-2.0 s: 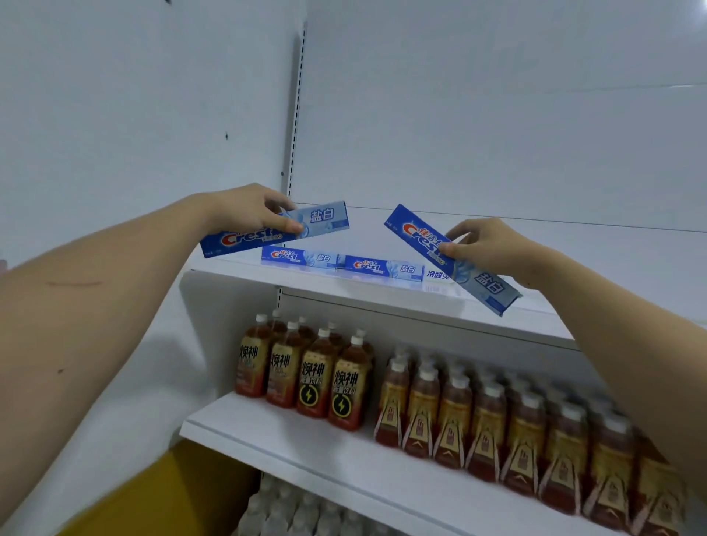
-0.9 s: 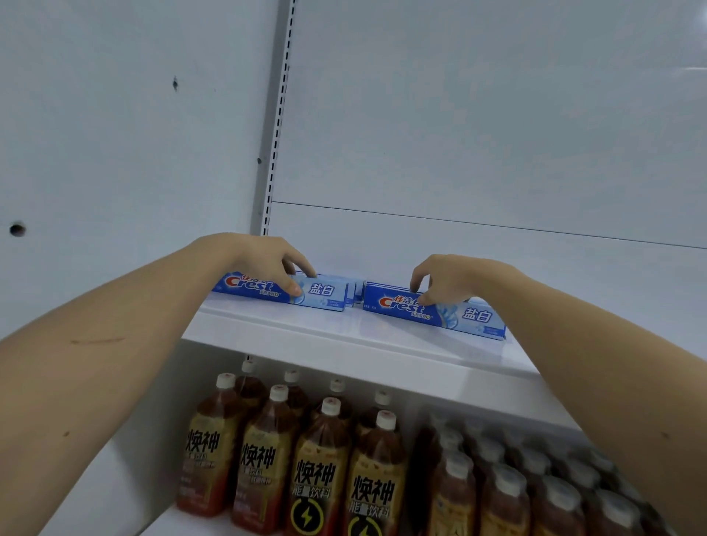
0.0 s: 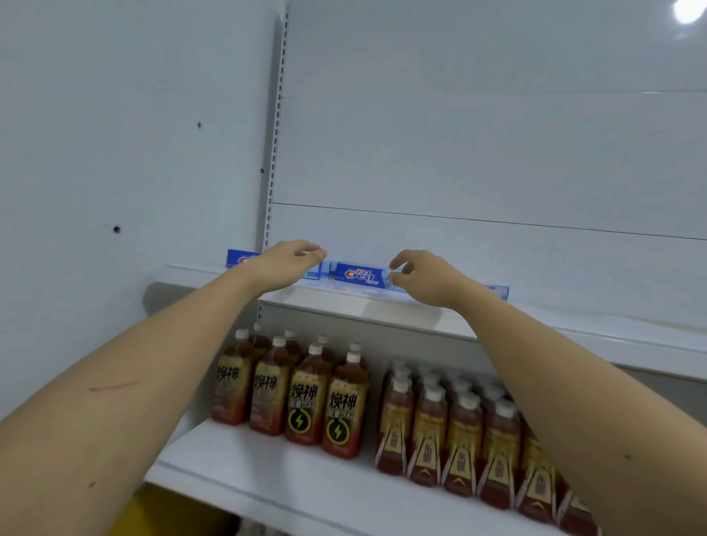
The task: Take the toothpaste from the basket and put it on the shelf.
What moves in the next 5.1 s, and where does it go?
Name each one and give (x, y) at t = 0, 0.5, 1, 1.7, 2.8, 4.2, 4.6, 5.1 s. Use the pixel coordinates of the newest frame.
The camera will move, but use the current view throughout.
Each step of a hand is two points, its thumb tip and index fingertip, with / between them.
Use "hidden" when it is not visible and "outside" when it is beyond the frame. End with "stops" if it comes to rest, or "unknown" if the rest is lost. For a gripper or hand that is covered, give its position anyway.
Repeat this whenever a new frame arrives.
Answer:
left hand: (323, 248)/(324, 248) (281, 303)/(304, 305) outside outside outside outside outside outside
right hand: (390, 270)/(389, 266) (388, 310)/(371, 315) outside outside outside outside outside outside

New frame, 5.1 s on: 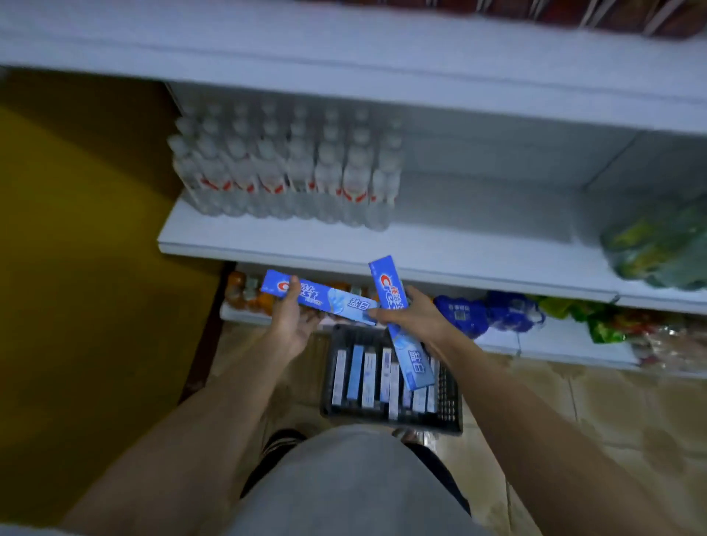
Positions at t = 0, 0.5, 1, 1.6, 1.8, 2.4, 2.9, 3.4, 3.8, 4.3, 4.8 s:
blue Crest toothpaste box: (320, 297) (310, 194) (261, 233) outside hidden hidden hidden hidden hidden hidden hidden
blue Crest toothpaste box: (401, 323) (441, 202) (410, 194) outside hidden hidden hidden hidden hidden hidden hidden
left hand: (301, 279)/(312, 288) (240, 124)/(276, 180) (293, 223)/(294, 218) outside unknown
right hand: (369, 314)/(386, 302) (396, 194)/(409, 173) (354, 182)/(370, 162) outside unknown

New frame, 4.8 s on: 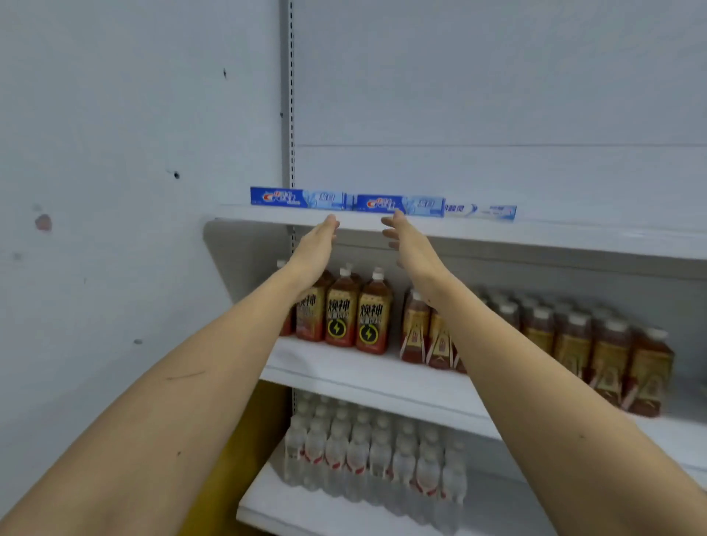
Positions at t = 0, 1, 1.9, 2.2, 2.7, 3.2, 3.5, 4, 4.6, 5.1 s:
left hand: (332, 215)/(339, 220) outside outside outside outside outside outside outside outside outside
right hand: (398, 211)/(381, 217) outside outside outside outside outside outside outside outside outside

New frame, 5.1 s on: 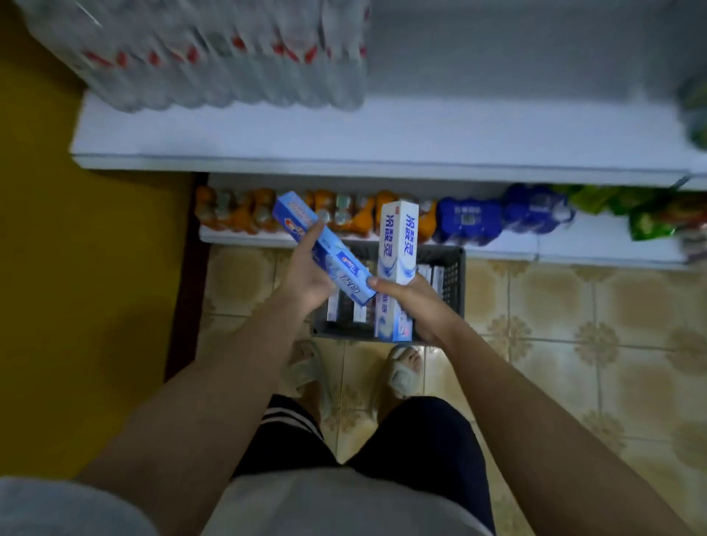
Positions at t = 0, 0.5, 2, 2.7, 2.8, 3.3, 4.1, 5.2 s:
blue Crest toothpaste box: (326, 249) (252, 146) hidden hidden hidden hidden hidden hidden
white Lengsuanling toothpaste box: (397, 271) (426, 155) hidden hidden hidden hidden hidden hidden
left hand: (326, 221)/(334, 228) (176, 72)/(253, 101) unknown
right hand: (365, 284)/(373, 268) (351, 216)/(379, 171) unknown

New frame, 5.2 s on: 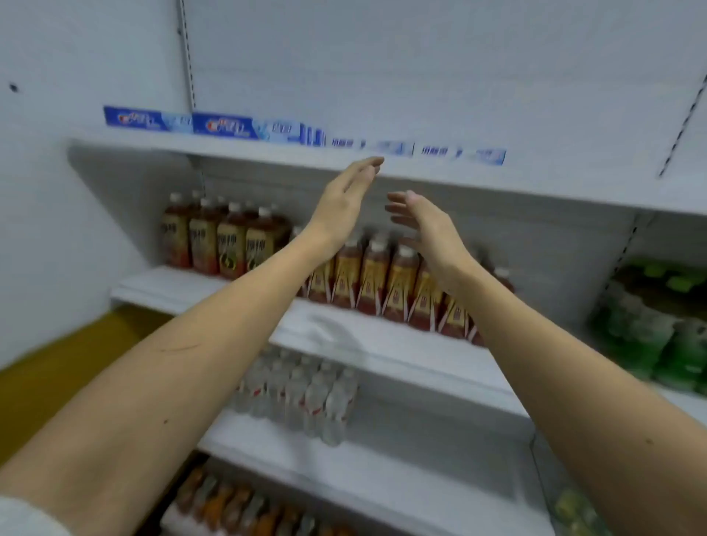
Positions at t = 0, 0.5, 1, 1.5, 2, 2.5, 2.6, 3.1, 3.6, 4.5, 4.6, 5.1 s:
left hand: (368, 180)/(380, 174) (312, 421)/(317, 415) outside outside outside outside outside outside outside outside outside outside
right hand: (407, 201)/(386, 203) (336, 424)/(324, 427) outside outside outside outside outside outside outside outside outside outside

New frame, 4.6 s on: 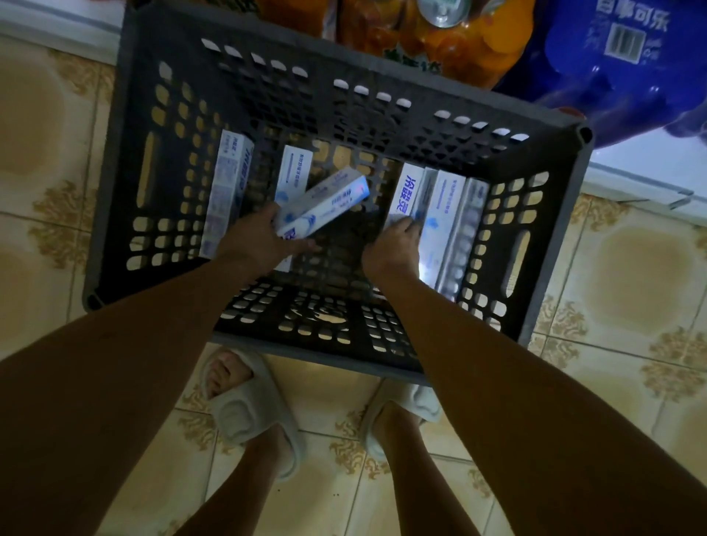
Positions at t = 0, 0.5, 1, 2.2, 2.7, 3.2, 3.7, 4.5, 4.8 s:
white Lengsuanling toothpaste box: (319, 204) (316, 198) (262, 213) hidden hidden hidden hidden hidden hidden
white Lengsuanling toothpaste box: (401, 217) (371, 226) (438, 288) hidden hidden hidden hidden hidden hidden
left hand: (315, 240)/(286, 216) (313, 214)/(293, 216) (232, 281)/(214, 262) unknown
right hand: (376, 244)/(408, 221) (361, 232)/(394, 210) (381, 331)/(429, 273) unknown

